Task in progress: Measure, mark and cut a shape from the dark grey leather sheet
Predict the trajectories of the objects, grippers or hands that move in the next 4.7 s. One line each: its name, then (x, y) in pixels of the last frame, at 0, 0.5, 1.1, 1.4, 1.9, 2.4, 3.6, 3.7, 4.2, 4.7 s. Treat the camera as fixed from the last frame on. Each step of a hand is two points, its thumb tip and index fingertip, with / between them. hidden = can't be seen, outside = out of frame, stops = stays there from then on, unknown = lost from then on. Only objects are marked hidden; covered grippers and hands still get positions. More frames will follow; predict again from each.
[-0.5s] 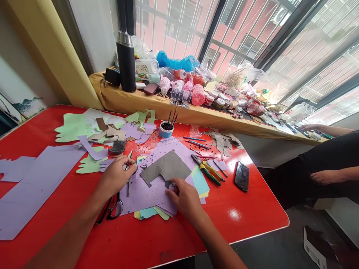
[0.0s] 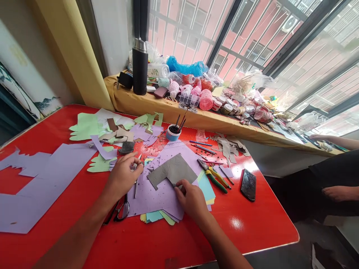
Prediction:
dark grey leather sheet: (174, 170) (174, 170) (170, 169) (167, 168) (160, 145) (144, 146) (148, 149) stops
narrow grey leather strip: hidden hidden (135, 157) (136, 158) (133, 156) (141, 161) (169, 175) (169, 173) (169, 172) (166, 174)
small grey leather scrap: (178, 187) (150, 153) hidden hidden hidden hidden hidden hidden hidden hidden
left hand: (142, 164)/(140, 168) (130, 153)/(130, 156) (134, 154)/(133, 157) (133, 153)/(133, 155) (131, 152)/(134, 150) (141, 156)/(143, 157) (169, 180)/(166, 183) (167, 177)/(164, 182) (165, 174)/(161, 182) (165, 172)/(161, 180)
right hand: (177, 188)/(176, 186) (154, 159)/(153, 155) (170, 179)/(171, 173) (174, 172)/(172, 171) (170, 139)/(168, 138) (153, 156)/(152, 157) (171, 169)/(171, 173) (172, 168)/(172, 173) (176, 166)/(170, 167) (169, 172)/(169, 177)

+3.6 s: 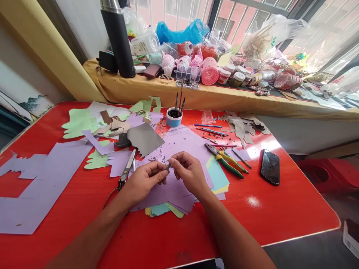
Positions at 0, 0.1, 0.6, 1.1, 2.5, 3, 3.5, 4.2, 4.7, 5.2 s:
black-handled metal scissors: (125, 175) (125, 175) (125, 175) (125, 175) (125, 175) (125, 175) (125, 175) (111, 186) (151, 195) (178, 192)
narrow grey leather strip: (168, 167) (168, 164) (167, 163) (165, 166) (169, 163) (166, 169) (178, 178) (181, 177) stops
left hand: (169, 171)/(167, 175) (167, 168)/(165, 174) (164, 165)/(161, 175) (163, 163)/(161, 172) (164, 165)/(160, 163) (159, 168)/(162, 166) (122, 196)/(114, 195) (114, 194)/(107, 205) (148, 207)/(148, 213) (164, 211)/(159, 220)
right hand: (170, 159)/(172, 164) (171, 158)/(173, 163) (175, 155)/(170, 156) (168, 163)/(170, 168) (176, 157)/(175, 159) (174, 164)/(171, 165) (188, 170)/(187, 172) (162, 210)/(160, 213) (151, 215)/(152, 207) (179, 210)/(174, 212)

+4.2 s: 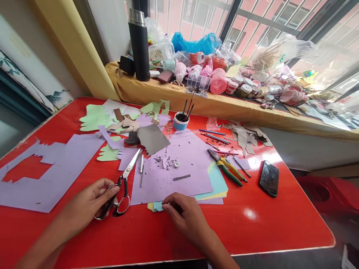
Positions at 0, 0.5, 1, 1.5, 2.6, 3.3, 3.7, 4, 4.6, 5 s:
black-handled metal scissors: (124, 177) (160, 188) (182, 188) (184, 186) (223, 210) (207, 208) (202, 207) (207, 199) (203, 196) (200, 194)
left hand: (123, 185)/(114, 195) (154, 200)/(152, 206) (168, 204)/(162, 213) (174, 203)/(169, 210) (198, 207)/(194, 209) (202, 216)/(202, 233) (204, 225)/(203, 238) (183, 200)/(188, 202) (181, 193)/(184, 182) (179, 193)/(183, 184)
right hand: (164, 205)/(162, 208) (157, 207)/(156, 201) (181, 206)/(175, 208) (197, 216)/(194, 195) (215, 210)/(202, 195) (207, 208)/(204, 226) (198, 210)/(209, 226) (204, 201)/(207, 213) (202, 200)/(207, 209) (200, 198)/(202, 204)

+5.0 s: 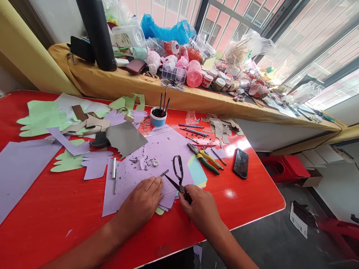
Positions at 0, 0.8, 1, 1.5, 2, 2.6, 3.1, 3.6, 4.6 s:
black-handled metal scissors: (181, 190) (180, 189) (186, 187) (182, 188) (183, 187) (188, 185) (189, 184) (175, 180) (169, 194)
left hand: (160, 192)/(164, 182) (159, 192)/(165, 182) (159, 191)/(165, 182) (159, 191)/(164, 182) (159, 191)/(164, 182) (159, 191)/(164, 182) (159, 191)/(164, 183) (177, 204)/(178, 199) (169, 215)/(157, 218)
right hand: (182, 193)/(184, 198) (182, 193)/(184, 199) (186, 190)/(188, 195) (183, 192)/(186, 198) (184, 192)/(187, 197) (187, 189)/(192, 195) (187, 187)/(195, 194) (169, 184)/(172, 194) (167, 237)/(172, 174)

